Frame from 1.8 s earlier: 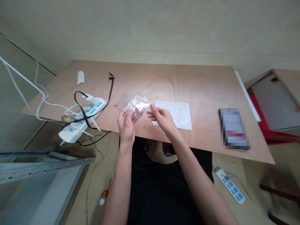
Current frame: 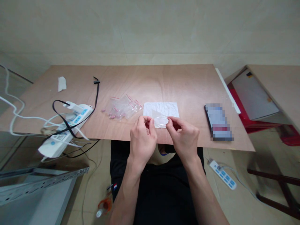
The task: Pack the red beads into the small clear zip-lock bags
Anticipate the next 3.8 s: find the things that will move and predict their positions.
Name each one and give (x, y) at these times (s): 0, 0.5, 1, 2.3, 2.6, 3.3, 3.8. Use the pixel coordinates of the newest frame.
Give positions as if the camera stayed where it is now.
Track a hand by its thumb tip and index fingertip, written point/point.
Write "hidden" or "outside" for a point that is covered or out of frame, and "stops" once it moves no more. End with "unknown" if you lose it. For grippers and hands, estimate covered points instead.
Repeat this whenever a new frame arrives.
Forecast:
small clear zip-lock bag: (159, 119) (158, 119) (159, 128) hidden (163, 114) (188, 114) (187, 112)
left hand: (153, 119)/(153, 122) (156, 123)/(155, 126) (158, 125)/(157, 129) (161, 109)/(165, 105) unknown
right hand: (168, 121)/(164, 120) (167, 125)/(161, 127) (159, 140)/(165, 126) unknown

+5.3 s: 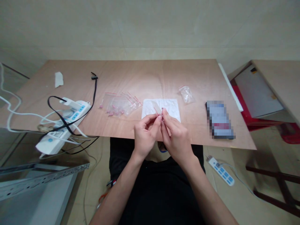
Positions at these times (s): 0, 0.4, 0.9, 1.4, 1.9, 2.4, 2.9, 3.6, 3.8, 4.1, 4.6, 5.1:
small clear zip-lock bag: (157, 109) (158, 112) (156, 117) (169, 113) (175, 104) (169, 108) (164, 111) (188, 90) (182, 93) (182, 93) (185, 94) (193, 97)
small clear zip-lock bag: hidden hidden hidden hidden hidden hidden hidden hidden hidden hidden (116, 98) (157, 97)
left hand: (162, 118)/(164, 116) (161, 118)/(163, 118) (166, 125)/(169, 128) (163, 112)/(162, 116) (154, 96)/(158, 103) (162, 104)/(169, 105) (160, 103)/(162, 110) (171, 102)/(170, 105) (171, 102)/(169, 105) (148, 97)/(147, 96) (117, 99)/(121, 102) (151, 101)/(152, 105)
right hand: (162, 123)/(158, 110) (162, 124)/(159, 115) (165, 122)/(158, 126) (172, 112)/(168, 101) (164, 110)/(165, 99) unknown

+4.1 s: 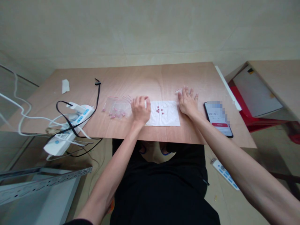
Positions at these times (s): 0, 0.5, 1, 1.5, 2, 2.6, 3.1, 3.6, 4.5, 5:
small clear zip-lock bag: hidden (118, 101) (155, 98) (158, 108) (160, 112) (161, 115) (164, 119) (165, 114) hidden hidden
left hand: (147, 99)/(146, 98) (119, 102)/(122, 104) (149, 102)/(151, 106) (160, 105)/(160, 109) (165, 112)/(163, 116) (166, 115)/(169, 120) (164, 115)/(163, 123) (159, 111)/(156, 121) (157, 108)/(164, 104) unknown
right hand: (179, 93)/(184, 87) (174, 87)/(179, 80) (154, 98)/(152, 100) (166, 112)/(159, 109) (163, 119)/(160, 111) (166, 113)/(162, 115) (164, 117)/(161, 119) (170, 116)/(160, 106) (164, 115)/(157, 116) unknown

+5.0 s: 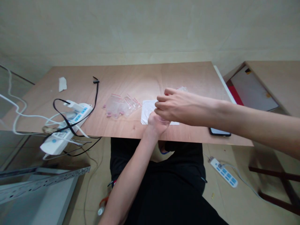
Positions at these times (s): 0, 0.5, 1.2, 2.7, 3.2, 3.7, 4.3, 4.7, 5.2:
small clear zip-lock bag: hidden (185, 94) (178, 94) (183, 95) (183, 95) (183, 95) (183, 95) hidden hidden
small clear zip-lock bag: hidden hidden hidden (157, 104) (159, 112) (164, 112) (167, 106) (166, 106) (164, 105)

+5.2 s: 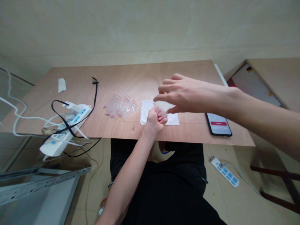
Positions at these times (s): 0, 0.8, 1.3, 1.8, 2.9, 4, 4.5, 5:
small clear zip-lock bag: (163, 106) (179, 94) (178, 94) hidden (183, 95) (183, 95) hidden hidden
small clear zip-lock bag: hidden hidden hidden (115, 103) (157, 111) (164, 110) (164, 104) (164, 99)
left hand: (159, 104)/(161, 109) (165, 102)/(163, 104) (131, 104)/(124, 101) (120, 107)/(121, 108) (157, 110)/(157, 112) (145, 99)/(156, 105) unknown
right hand: (163, 114)/(160, 106) (175, 97)/(180, 89) (177, 89)/(184, 82) (171, 91)/(171, 86) (159, 111)/(155, 113) (156, 116)/(153, 102) (154, 100)/(164, 110) (167, 70)/(170, 78)

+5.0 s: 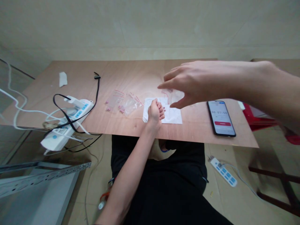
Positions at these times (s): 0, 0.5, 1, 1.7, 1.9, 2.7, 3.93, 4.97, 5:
small clear zip-lock bag: (172, 96) (185, 92) stops
small clear zip-lock bag: hidden hidden hidden hidden (117, 97) (166, 106) (164, 115) (165, 119) (165, 119)
left hand: (157, 98)/(158, 107) (169, 99)/(167, 102) (143, 97)/(141, 97) (133, 100)/(130, 100) (125, 94)/(125, 93) (166, 109)/(167, 110) (161, 109)/(158, 112) (165, 103)/(169, 107) (165, 103)/(169, 106)
right hand: (174, 66)/(176, 75) (181, 94)/(188, 83) (180, 93)/(194, 80) (182, 95)/(188, 83) (179, 98)/(180, 90) (166, 117)/(160, 108) (168, 117)/(162, 107) (173, 89)/(164, 106) (174, 90)/(161, 105)

